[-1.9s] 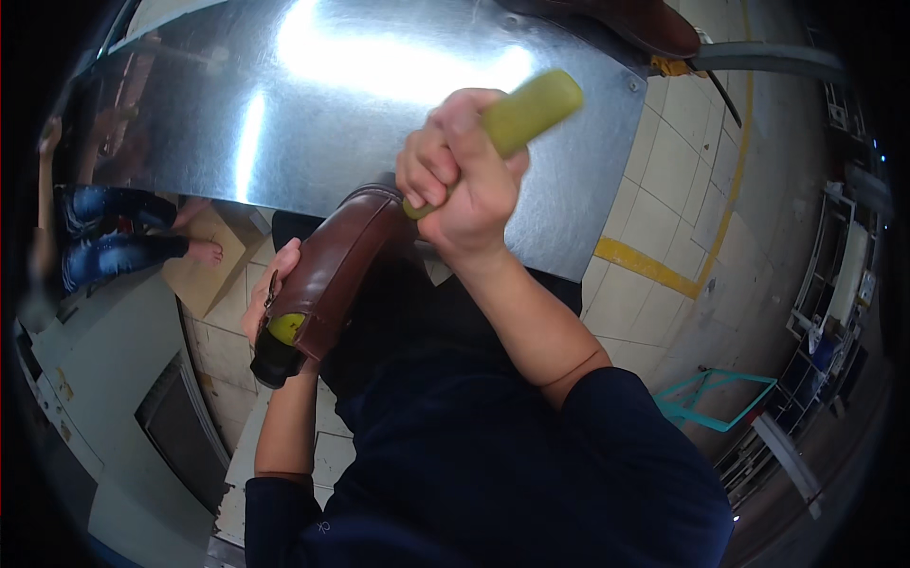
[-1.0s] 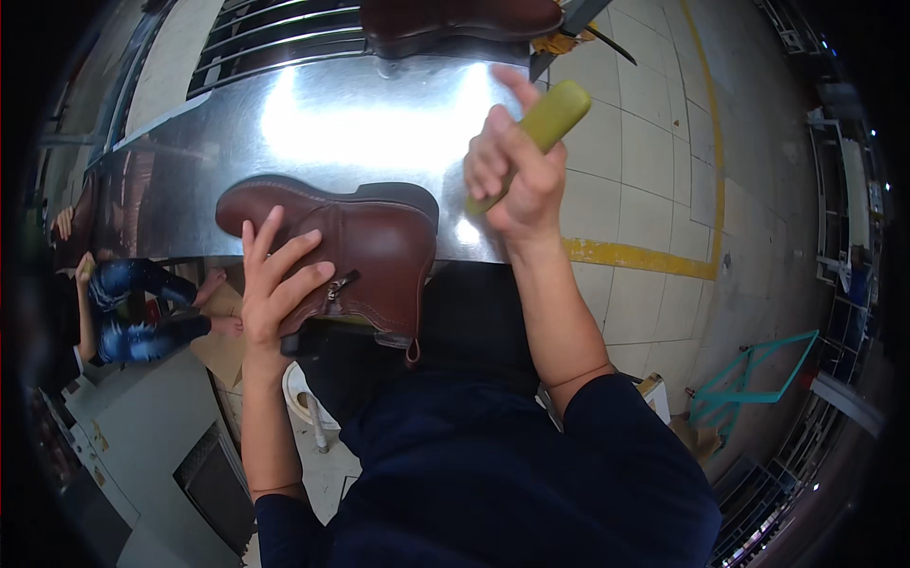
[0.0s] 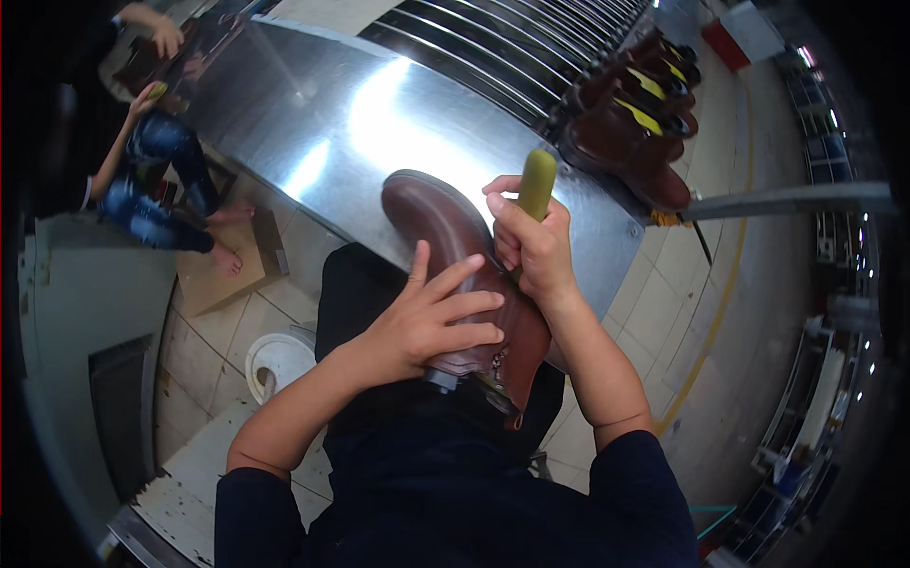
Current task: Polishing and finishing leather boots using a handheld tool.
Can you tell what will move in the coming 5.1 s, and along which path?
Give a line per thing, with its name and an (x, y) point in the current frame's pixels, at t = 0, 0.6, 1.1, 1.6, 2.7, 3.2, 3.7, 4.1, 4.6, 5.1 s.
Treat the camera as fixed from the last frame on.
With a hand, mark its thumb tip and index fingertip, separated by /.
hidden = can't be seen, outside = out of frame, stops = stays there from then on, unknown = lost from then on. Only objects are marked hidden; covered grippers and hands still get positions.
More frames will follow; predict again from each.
yellow-green polishing stick: (533, 203) (627, 267) (613, 285) (613, 291) (616, 288) (571, 254) (477, 156) (462, 206) (605, 311) (573, 340)
brown leather ankle boot: (466, 291) (491, 256) (341, 137) (340, 140) (340, 140) (367, 140) (366, 139) (368, 130) (406, 136) (406, 136)
brown leather ankle boot: (623, 149) (623, 149) (623, 149) (637, 156) (624, 165) (624, 165) (624, 165) (624, 165) (624, 165) (528, 203)
left hand: (460, 346)/(493, 333) (482, 292)/(516, 256) (375, 90)/(324, 68) (626, 166)/(594, 82) (464, 87)/(445, 68) (381, 135)/(344, 94) (390, 131)/(341, 100) (383, 128)/(343, 102) (566, 156)/(572, 89) (503, 255)/(492, 221)
right hand: (501, 200)/(494, 195) (620, 242)/(616, 242) (609, 260)/(602, 250) (616, 263)/(610, 250) (618, 261)/(615, 249) (560, 226)/(546, 217) (485, 121)/(462, 130) (442, 179)/(423, 196) (595, 292)/(577, 278) (555, 338)/(559, 303)

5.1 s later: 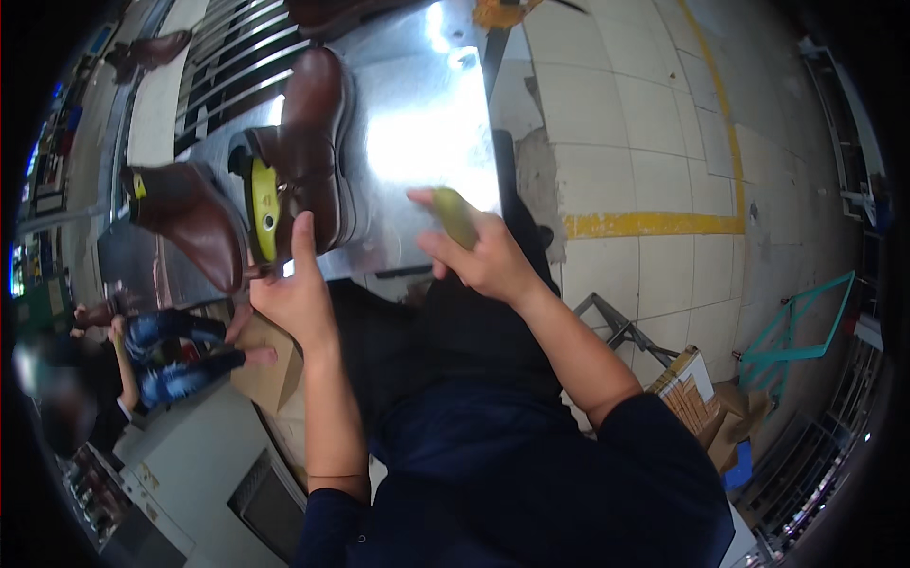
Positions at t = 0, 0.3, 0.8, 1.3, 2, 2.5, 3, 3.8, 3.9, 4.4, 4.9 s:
yellow-green polishing stick: (456, 224) (416, 191) (447, 186) (360, 186) (323, 196) (263, 264) (277, 242) (341, 151) (341, 142) (317, 135) (332, 137)
brown leather ankle boot: (301, 159) (317, 175) (355, 270) (334, 341) (345, 338) (358, 338) (362, 338) (320, 294) (319, 290) (322, 290) (326, 282)
left hand: (312, 218)/(285, 203) (326, 238)/(247, 178) (350, 307)/(311, 255) (334, 370)/(303, 351) (331, 347)/(314, 336) (343, 349)/(325, 334) (343, 349)/(333, 339) (315, 310)/(290, 300) (314, 304)/(290, 296) (311, 304)/(289, 296) (321, 295)/(292, 284)
right hand: (422, 242)/(413, 202) (385, 214)/(374, 176) (408, 186)/(401, 166) (325, 176)/(310, 184) (294, 203)/(299, 216) (254, 296)/(269, 289) (270, 281)/(283, 278) (310, 119)/(305, 154) (314, 109)/(310, 147) (294, 102)/(293, 139) (307, 105)/(315, 131)

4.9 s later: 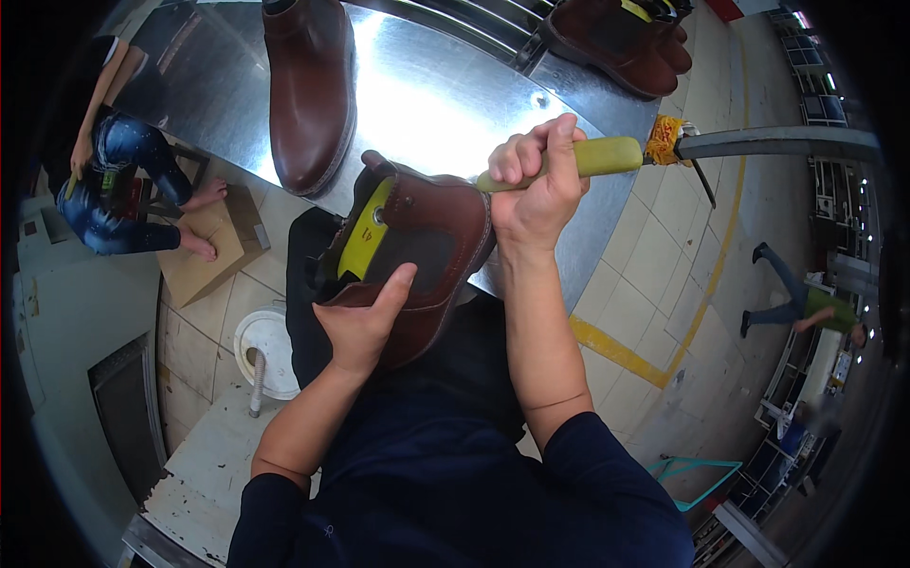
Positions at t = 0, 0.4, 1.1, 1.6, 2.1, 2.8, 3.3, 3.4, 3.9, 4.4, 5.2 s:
yellow-green polishing stick: (562, 162) (570, 177) (590, 209) (577, 181) (585, 315) (531, 356) (627, 313) (627, 311) (625, 306) (575, 151) (585, 188)
brown leather ankle boot: (409, 256) (426, 257) (446, 230) (443, 228) (498, 268) (510, 236) (509, 216) (507, 214) (514, 207) (468, 271) (468, 238)
left hand: (410, 270)/(381, 235) (443, 279)/(381, 234) (435, 183)/(411, 167) (437, 173)/(415, 159) (557, 192)/(508, 142) (503, 80)/(512, 90) (443, 128)/(467, 149) (444, 133)/(472, 153) (438, 133)/(473, 152) (421, 326)/(412, 291) (438, 342)/(410, 310)
right hand: (572, 120)/(548, 139) (561, 131)/(544, 151) (582, 175)/(551, 183) (554, 155)/(536, 178) (574, 293)/(554, 298) (533, 338)/(541, 298) (648, 291)/(621, 278) (647, 286)/(620, 274) (645, 284)/(614, 275) (557, 146)/(549, 141) (581, 152)/(561, 139)

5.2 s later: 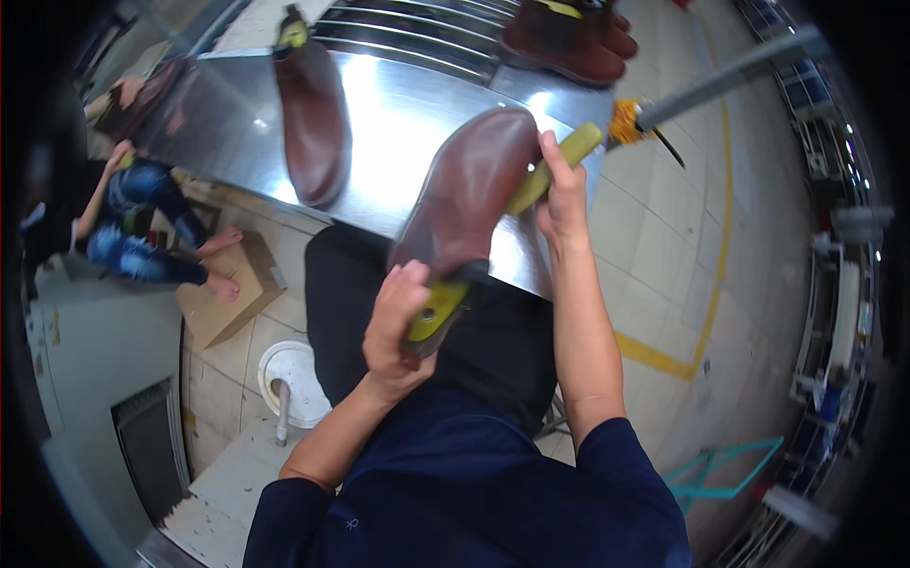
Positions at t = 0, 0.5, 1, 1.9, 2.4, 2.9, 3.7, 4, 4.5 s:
yellow-green polishing stick: (555, 168) (550, 105) (530, 108) (524, 122) (515, 119) (517, 119) (532, 111) stops
brown leather ankle boot: (311, 114) (311, 114) (311, 114) (311, 114) (322, 104) (379, 157) (282, 204) outside outside
brown leather ankle boot: (458, 220) (433, 163) (187, 565) hidden hidden hidden hidden hidden hidden
left hand: (445, 317)/(414, 278) (427, 215)/(395, 184) (210, 562)/(198, 546) (103, 425)/(89, 441) (321, 95)/(300, 81) (435, 183)/(318, 143) (292, 214)/(272, 204) (156, 561)/outside unknown
right hand: (542, 135)/(527, 133) (538, 75)/(532, 76) (518, 80)/(513, 84) (508, 98)/(504, 100) (502, 97)/(500, 96) (500, 97)/(499, 97) (522, 91)/(514, 95) (514, 79)/(511, 84) (515, 80)/(511, 84)

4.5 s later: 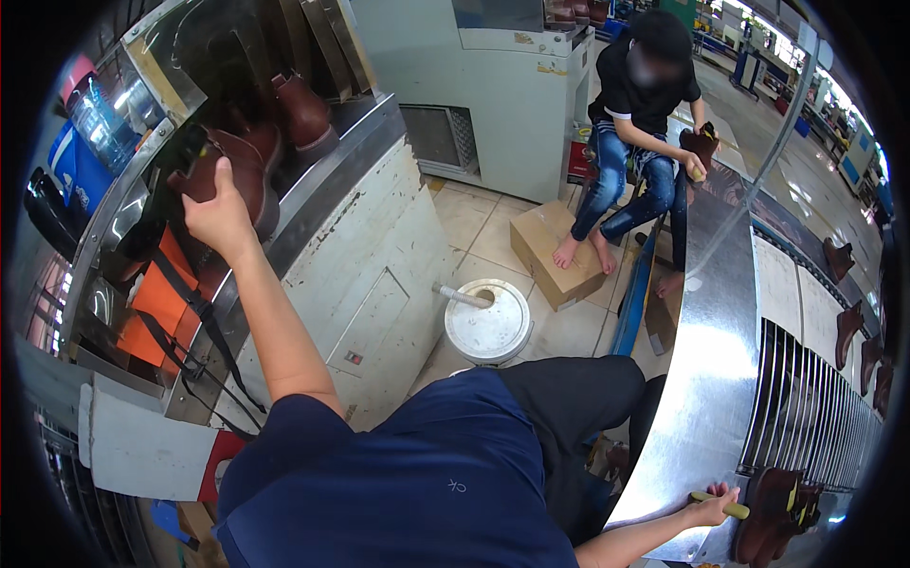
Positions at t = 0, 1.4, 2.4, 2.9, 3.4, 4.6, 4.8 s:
yellow-green polishing stick: (719, 504) (718, 491) (716, 469) (683, 519) (683, 507) stops
brown leather ankle boot: (765, 517) (765, 517) (689, 457) (657, 409) (637, 428) (649, 418) (647, 419)
left hand: (225, 154)/(197, 168) (781, 462)/(799, 435) (668, 458)/(727, 454) (619, 412)/(649, 373) (612, 410)/(632, 400) (617, 413)/(649, 388) (614, 413)/(646, 387)
right hand: (739, 487)/(734, 486) (730, 477)/(728, 480) (712, 453)/(713, 445) (705, 508)/(712, 507) (702, 497)/(703, 481) (702, 501)/(696, 492) (705, 503)/(700, 493)

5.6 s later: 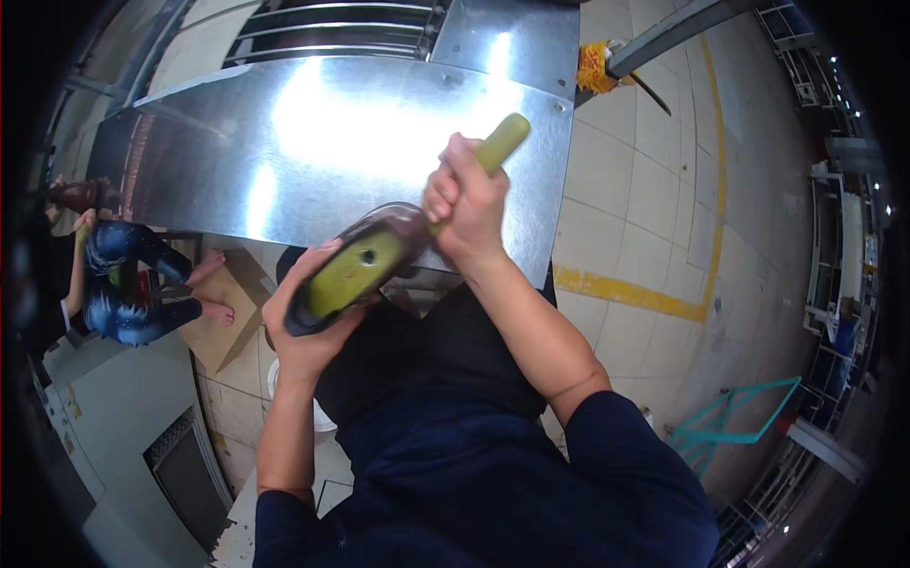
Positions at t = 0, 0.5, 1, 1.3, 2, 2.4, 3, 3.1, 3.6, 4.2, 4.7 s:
yellow-green polishing stick: (483, 163) (519, 185) (449, 139) (388, 191) (445, 182) (484, 196) (501, 209) (508, 212) (541, 215) (583, 201) (587, 227)
brown leather ankle boot: (355, 267) (388, 241) (383, 236) (322, 266) (353, 285) (365, 299) (359, 316) (359, 319) (374, 306) (401, 252) (401, 202)
left hand: (364, 301)/(336, 251) (373, 279)/(401, 249) (427, 307)/(368, 256) (373, 351)/(323, 311) (361, 355)/(318, 313) (327, 351)/(322, 329) (319, 358)/(319, 335) (317, 357)/(318, 337) (325, 336)/(335, 315) (333, 271)/(337, 237) (345, 219)/(317, 178)
right hand: (462, 138)/(452, 157) (483, 165)/(471, 172) (406, 163)/(404, 155) (345, 211)/(347, 196) (419, 157)/(395, 141) (473, 174)/(436, 149) (496, 194)/(458, 160) (502, 199)/(467, 162) (541, 197)/(513, 160) (592, 178)/(573, 144) (565, 209)/(554, 169)

